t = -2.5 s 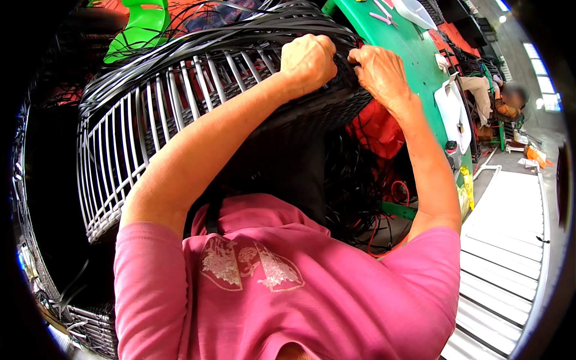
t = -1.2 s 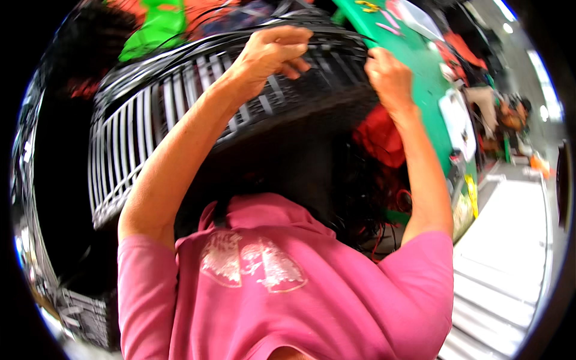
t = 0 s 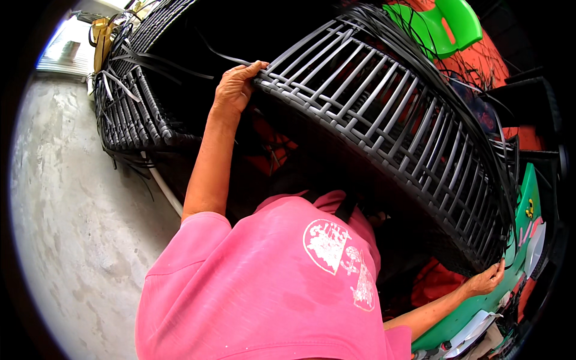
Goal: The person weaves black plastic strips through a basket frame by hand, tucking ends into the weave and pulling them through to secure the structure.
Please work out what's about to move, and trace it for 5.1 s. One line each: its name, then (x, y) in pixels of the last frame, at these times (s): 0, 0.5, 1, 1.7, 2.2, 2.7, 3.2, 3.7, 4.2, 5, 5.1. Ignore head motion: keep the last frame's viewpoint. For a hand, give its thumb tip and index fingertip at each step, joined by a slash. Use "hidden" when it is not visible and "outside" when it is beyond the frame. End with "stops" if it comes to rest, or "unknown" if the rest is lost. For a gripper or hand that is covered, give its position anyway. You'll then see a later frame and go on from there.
black woven basket frame: (387, 148) (397, 153) (423, 177) (385, 141) (371, 117) (357, 117) (346, 113) (338, 115) (317, 110) (308, 118) (306, 117)
black plastic strip: (229, 58) (202, 61) (182, 56) (205, 64) (210, 60) (227, 65) (234, 64) (235, 69) (235, 70) (238, 74) (239, 73)
left hand: (259, 58)/(257, 65) (184, 61)/(192, 53) (206, 55)/(218, 57) (230, 83)/(242, 90) (238, 70)/(238, 74) (248, 86)/(253, 83) (254, 84)/(257, 85) (251, 84)/(257, 86) (245, 91)/(249, 87) (247, 90)/(252, 86) (248, 93)/(252, 90)
right hand: (499, 265)/(504, 258) (499, 270)/(502, 260) (494, 276)/(499, 269) (489, 246)/(500, 248) (329, 127)/(320, 119) (263, 93)/(259, 81) (267, 103)/(252, 87) (264, 108)/(250, 93) (264, 113)/(249, 95) stops

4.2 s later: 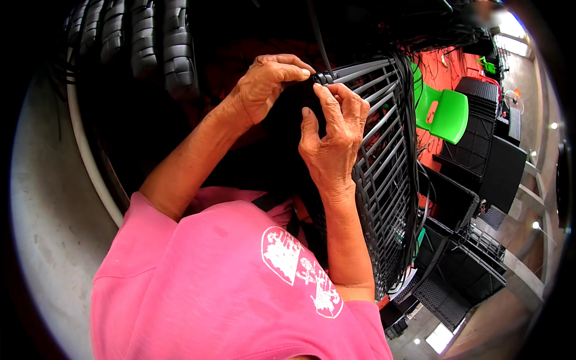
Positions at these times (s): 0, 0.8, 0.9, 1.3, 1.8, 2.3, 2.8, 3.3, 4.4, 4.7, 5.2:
black woven basket frame: (378, 171) (372, 175) (372, 174) (361, 164) (358, 158) (349, 146) (358, 146) (359, 152) (346, 151) (346, 150) (354, 153)
black plastic strip: (321, 45) (322, 52) (324, 54) (328, 56) (330, 55) (322, 61) (313, 72) (313, 77) (317, 59) (339, 45) (361, 48)
left hand: (306, 73)/(313, 72) (312, 76)/(317, 75) (309, 78)/(313, 78) (300, 90)/(310, 87) (296, 98)/(281, 99) (290, 96)/(267, 100) (286, 92)/(276, 101) (294, 97)/(300, 95) (298, 93)/(309, 90) (316, 88)/(320, 93) (330, 83)/(334, 86)
right hand: (310, 114)/(318, 88) (312, 111)/(318, 86) (314, 111)/(318, 86) (319, 129)/(322, 98) (320, 130)/(324, 102) (307, 126)/(327, 91) (306, 145)/(310, 105) (310, 143)/(339, 107) (345, 80)/(349, 60) (364, 6)/(352, 1) (367, 49)/(368, 41)

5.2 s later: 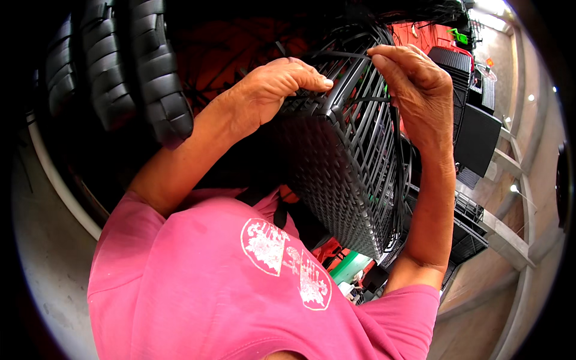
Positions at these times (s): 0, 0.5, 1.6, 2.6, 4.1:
black woven basket frame: (347, 148) (344, 145) (339, 141) (340, 148) (369, 153)
black plastic strip: (367, 58) (423, 75) (370, 27) (326, 86) (349, 94)
left hand: (324, 83)/(327, 85) (316, 60)/(323, 81) (320, 39)/(331, 37) (324, 91)/(329, 90) (315, 70)/(332, 64)
right hand: (374, 60)/(374, 50) (434, 71)/(427, 65) (389, 37)/(389, 29) (349, 77)/(337, 71) (342, 113)/(342, 103)

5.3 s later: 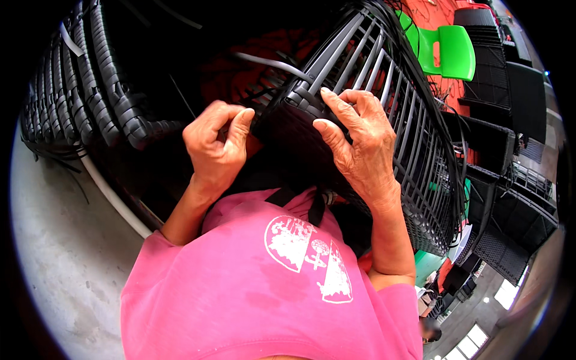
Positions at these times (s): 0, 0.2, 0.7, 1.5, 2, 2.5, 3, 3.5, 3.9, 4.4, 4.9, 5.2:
black woven basket frame: (387, 135) (389, 136) (385, 137) (391, 145) (388, 155) (381, 158) (396, 158) (393, 158) (391, 161) (394, 164) (394, 155) (384, 146)
black plastic strip: (279, 66) (297, 71) (287, 89) (285, 87) (277, 82) (282, 83) (289, 82) (290, 84) (290, 82) (288, 84) (286, 88) (286, 96)
left hand: (245, 108)/(246, 112) (283, 53)/(285, 44) (277, 79)/(292, 80) (278, 83)/(291, 87) (271, 86)/(275, 90) (282, 85)/(284, 95) (285, 89)/(286, 87) (295, 98)/(290, 92) (297, 101)/(291, 90) (294, 101)/(293, 89) (299, 107)/(301, 99) (291, 123)/(296, 95)
right hand: (317, 123)/(330, 94) (317, 123)/(339, 88) (312, 141)/(341, 110) (320, 152)/(372, 108) (324, 153)/(365, 125) (325, 151)/(363, 126) (336, 149)/(367, 129) (328, 137)/(340, 127) (323, 133)/(333, 123) (317, 128)/(325, 117) (317, 131)/(323, 124) (317, 132)/(324, 122)

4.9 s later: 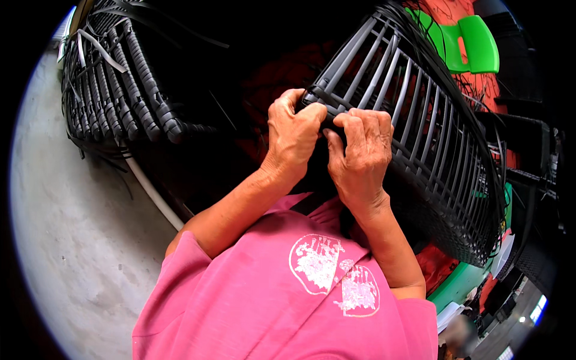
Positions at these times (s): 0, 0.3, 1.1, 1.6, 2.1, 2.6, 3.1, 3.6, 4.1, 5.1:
black woven basket frame: (409, 144) (402, 138) (392, 131) (393, 137) (404, 140) (404, 145) (393, 139) (396, 140) (393, 142) (406, 148)
left hand: (318, 109)/(321, 102) (316, 126)/(318, 100) (317, 115)/(319, 104) (312, 111)/(321, 102) (307, 113)/(301, 91) (312, 105)/(312, 93) (310, 112)/(310, 100) (308, 109)/(308, 91) (302, 99)/(305, 92) (310, 94)/(309, 84)
right hand: (338, 131)/(340, 121) (339, 132)/(341, 120) (338, 131)/(341, 125) (337, 127)/(339, 126) (325, 122)/(334, 108) (327, 118)/(332, 103) (325, 120)/(327, 96) (328, 117)/(325, 94) (324, 123)/(325, 98) (425, 208)/(459, 186)

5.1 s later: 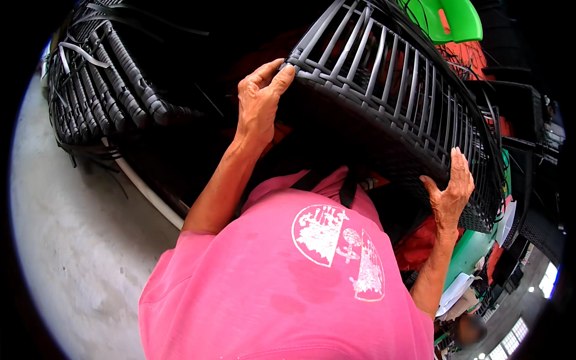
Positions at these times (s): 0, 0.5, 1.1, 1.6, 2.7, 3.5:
black woven basket frame: (396, 112) (387, 115) (399, 117) (406, 114) (391, 115) (434, 157)
left hand: (292, 68)/(291, 60) (285, 65)/(282, 53) (293, 79)/(294, 62) (299, 80)/(298, 63) (282, 77)/(282, 65) (478, 181)/(481, 182)
right hand: (424, 174)/(455, 149) (419, 177)/(442, 156) (337, 106)/(351, 86) (317, 86)/(319, 71) (297, 87)/(294, 67) (462, 248)/(466, 247)

